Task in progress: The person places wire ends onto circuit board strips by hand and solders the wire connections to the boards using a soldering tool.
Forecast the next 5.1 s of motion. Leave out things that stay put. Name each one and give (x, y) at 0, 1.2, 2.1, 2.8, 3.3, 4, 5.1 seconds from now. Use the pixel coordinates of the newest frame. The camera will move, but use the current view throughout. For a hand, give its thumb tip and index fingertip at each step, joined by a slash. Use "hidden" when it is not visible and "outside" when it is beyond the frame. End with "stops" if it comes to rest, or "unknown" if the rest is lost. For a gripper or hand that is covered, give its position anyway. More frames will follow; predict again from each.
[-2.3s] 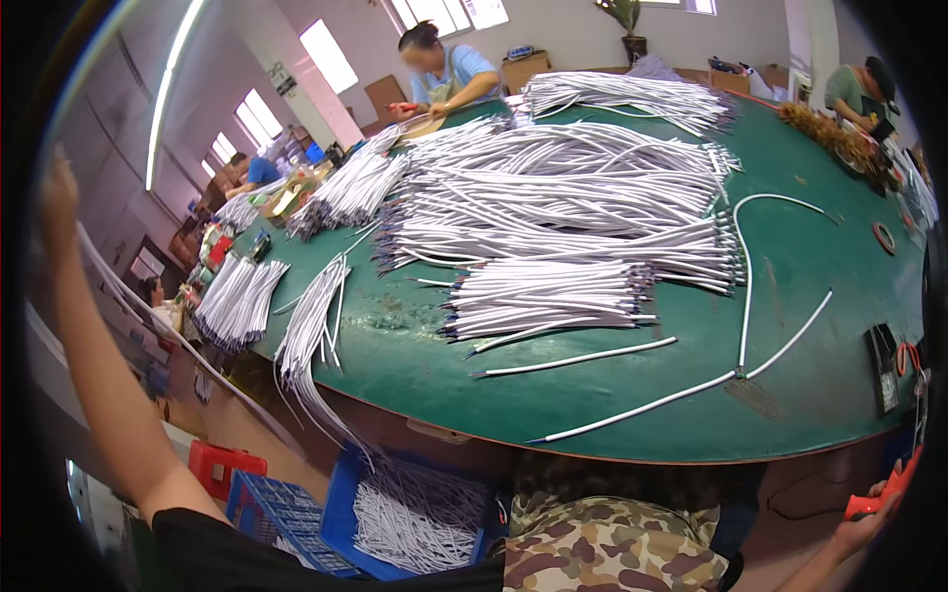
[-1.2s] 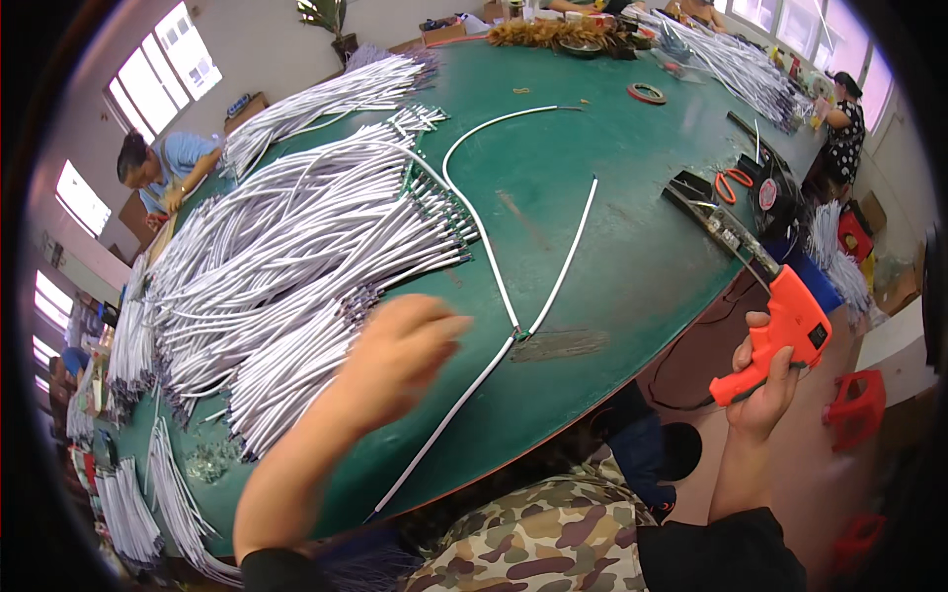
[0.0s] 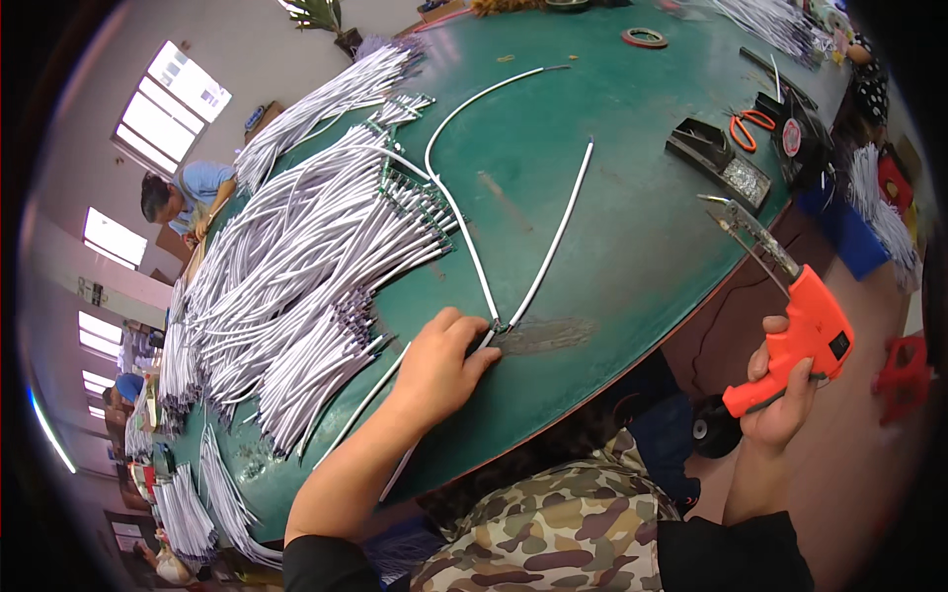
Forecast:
orange soldering gun: (807, 318) (511, 350) (655, 446) (637, 462) (628, 471) (648, 465) (815, 395)
three-branch white cable assembly: (498, 327) (514, 400) (506, 394) (507, 393) (505, 392) (508, 393) (442, 289)
left hand: (483, 344)/(479, 327) (516, 401)/(511, 398) (481, 415)/(497, 397) (487, 416)/(500, 393) (487, 417)/(500, 392) (488, 419)/(500, 395) (451, 295)/(438, 282)
right hand: (814, 360)/(795, 316) (532, 402)/(502, 363) (642, 489)/(635, 446) (627, 508)/(639, 447) (612, 502)/(633, 454) (633, 516)/(648, 451) (790, 457)/(795, 404)

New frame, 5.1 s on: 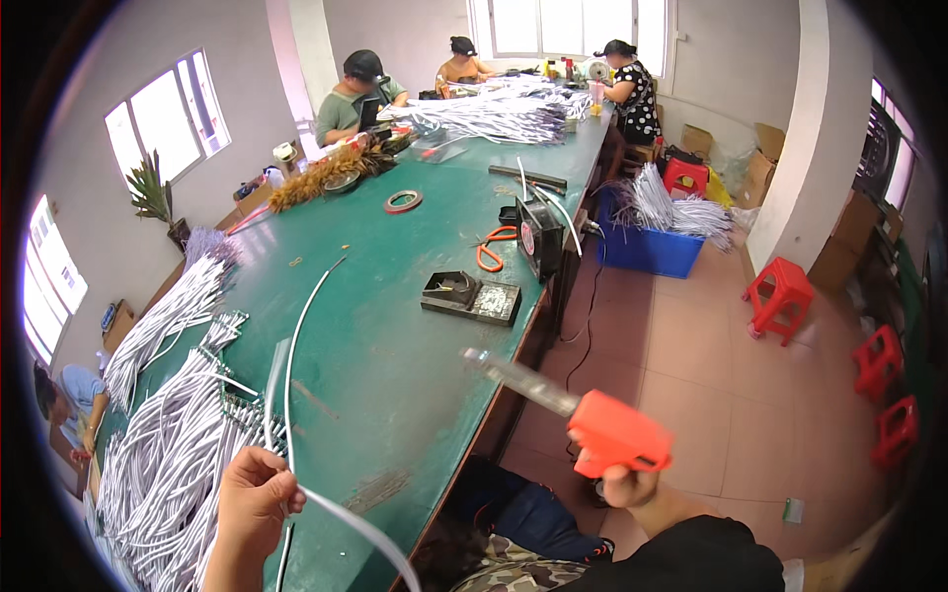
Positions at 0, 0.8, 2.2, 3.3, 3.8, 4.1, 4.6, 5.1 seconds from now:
orange soldering gun: (607, 428) (427, 472) (464, 461) (531, 504) (542, 502) (533, 501) (538, 498) (537, 454)
three-branch white cable assembly: (286, 477) (383, 515) (411, 498) (411, 497) (411, 497) (411, 497) (410, 496) (424, 552)
left hand: (295, 480)/(283, 473) (381, 510)/(375, 510) (398, 527)/(402, 502) (397, 528)/(401, 503) (397, 528)/(401, 502) (397, 528)/(401, 502) (393, 523)/(397, 498) (419, 553)/(409, 547)
right hand: (612, 480)/(597, 443) (462, 514)/(418, 464) (497, 490)/(454, 458) (546, 548)/(525, 505) (554, 550)/(532, 503) (543, 541)/(530, 511) (547, 538)/(535, 517) (557, 507)/(514, 469)

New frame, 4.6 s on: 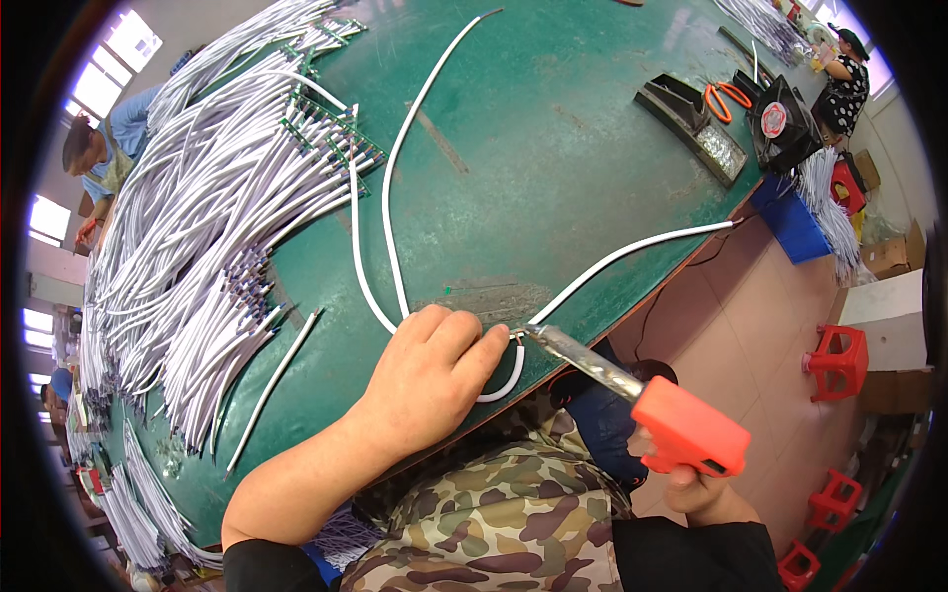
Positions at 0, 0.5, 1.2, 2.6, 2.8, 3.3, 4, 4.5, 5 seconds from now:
orange soldering gun: (678, 422) (745, 383) (659, 424) (598, 237) (558, 155) (577, 243) (571, 274) (575, 269) (589, 270)
three-branch white cable assembly: (518, 333) (517, 437) (529, 463) (522, 344) (511, 308) (499, 314) stops
left hand: (472, 361)/(501, 330) (508, 436)/(499, 423) (527, 478)/(526, 454) (516, 360)/(510, 341) (509, 322)/(499, 311) (493, 329)/(490, 319) (480, 335)/(478, 314) (477, 337)/(486, 311) (483, 346)/(488, 319)
right hand: (670, 482)/(651, 437) (742, 472)/(688, 374) (582, 465)/(609, 434) (570, 297)/(623, 211) (546, 220)/(594, 123) (558, 309)/(556, 226) (541, 346)/(533, 272) (551, 333)/(534, 285) (569, 337)/(552, 275)

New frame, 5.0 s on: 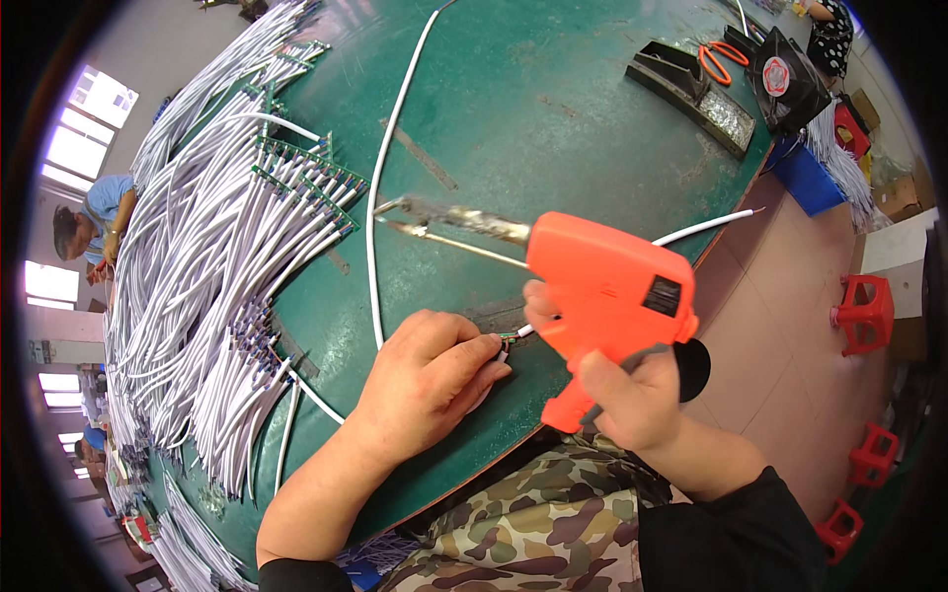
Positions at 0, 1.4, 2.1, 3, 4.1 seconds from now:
orange soldering gun: (600, 284) (676, 433) (681, 433) (709, 431) (722, 420)
right hand: (585, 364)/(561, 293) (653, 481)/(659, 447) (645, 495)/(660, 434) (670, 484)/(669, 458) (692, 488)/(681, 431)

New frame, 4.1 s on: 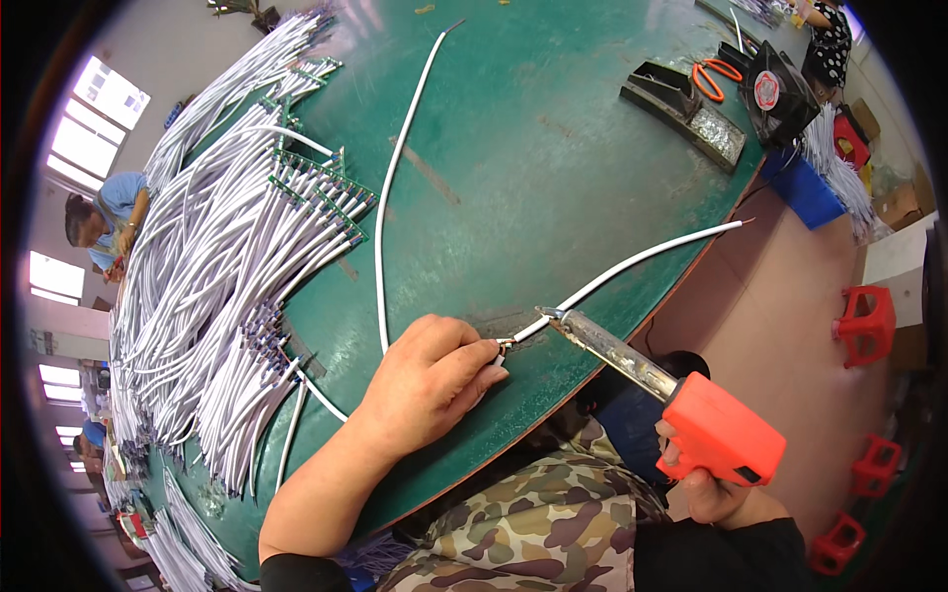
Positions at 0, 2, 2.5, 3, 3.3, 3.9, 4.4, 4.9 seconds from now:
orange soldering gun: (711, 423) (663, 378) (735, 305) (763, 326) (756, 359) (857, 335) (812, 309) (719, 336)
three-branch white cable assembly: (505, 345) (526, 437) (551, 395) (553, 393) (569, 423) outside hidden (192, 523)
left hand: (496, 375)/(497, 349) (513, 452)/(519, 433) (531, 426)/(541, 400) (538, 424)/(549, 392) (619, 442)/(646, 359) unknown
right hand: (682, 489)/(672, 435) (583, 444)/(595, 410) (635, 390)/(666, 325) (637, 405)/(667, 351) (637, 429)/(685, 342) (810, 374)/(830, 301) (754, 359)/(754, 298) (641, 391)/(660, 315)

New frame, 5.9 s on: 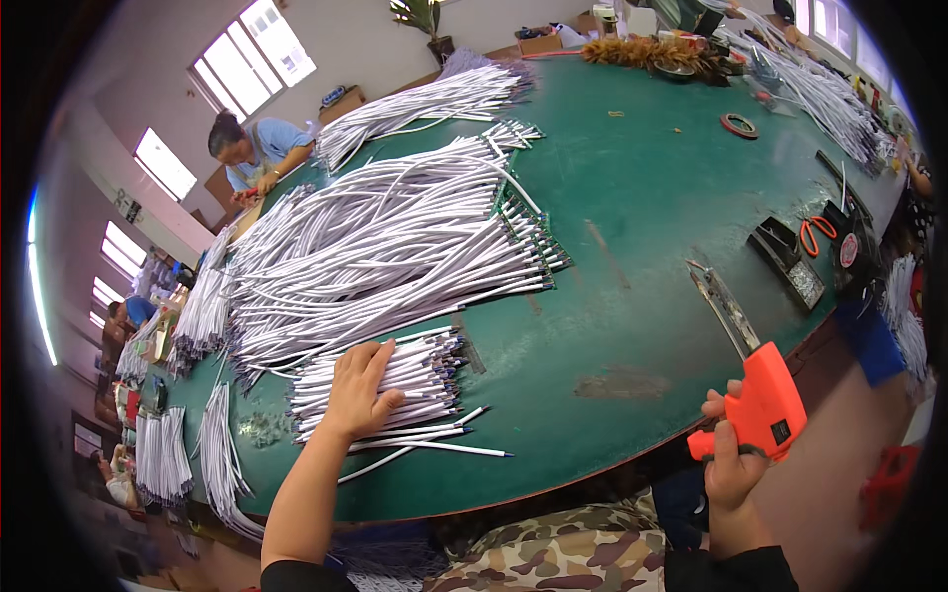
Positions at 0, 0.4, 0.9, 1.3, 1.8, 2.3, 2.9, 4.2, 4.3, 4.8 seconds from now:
orange soldering gun: (766, 394) (776, 397) (786, 400) (807, 405) (837, 414) (797, 440) (789, 429) (790, 407) (785, 406) (776, 412)
green circuit board strip with white cables: hidden (474, 285) (477, 288) (390, 205) (542, 293) (572, 404) (547, 388) (546, 366) (554, 367) (560, 359)
left hand: (403, 390)/(387, 348) (522, 281)/(522, 237) (527, 294)/(531, 277) (427, 147)/(428, 144) (586, 303)/(644, 278) (577, 455)/(621, 398) (483, 350)/(499, 341) (471, 401)/(474, 356) (522, 396)/(533, 360) (574, 395)/(587, 379)
right hand: (722, 427)/(739, 387) (736, 427)/(753, 389) (747, 427)/(760, 391) (771, 427)/(785, 392) (800, 435)/(819, 400) (755, 466)/(772, 429) (748, 457)/(765, 422) (748, 434)/(762, 397) (744, 434)/(758, 398) (735, 444)/(747, 404)

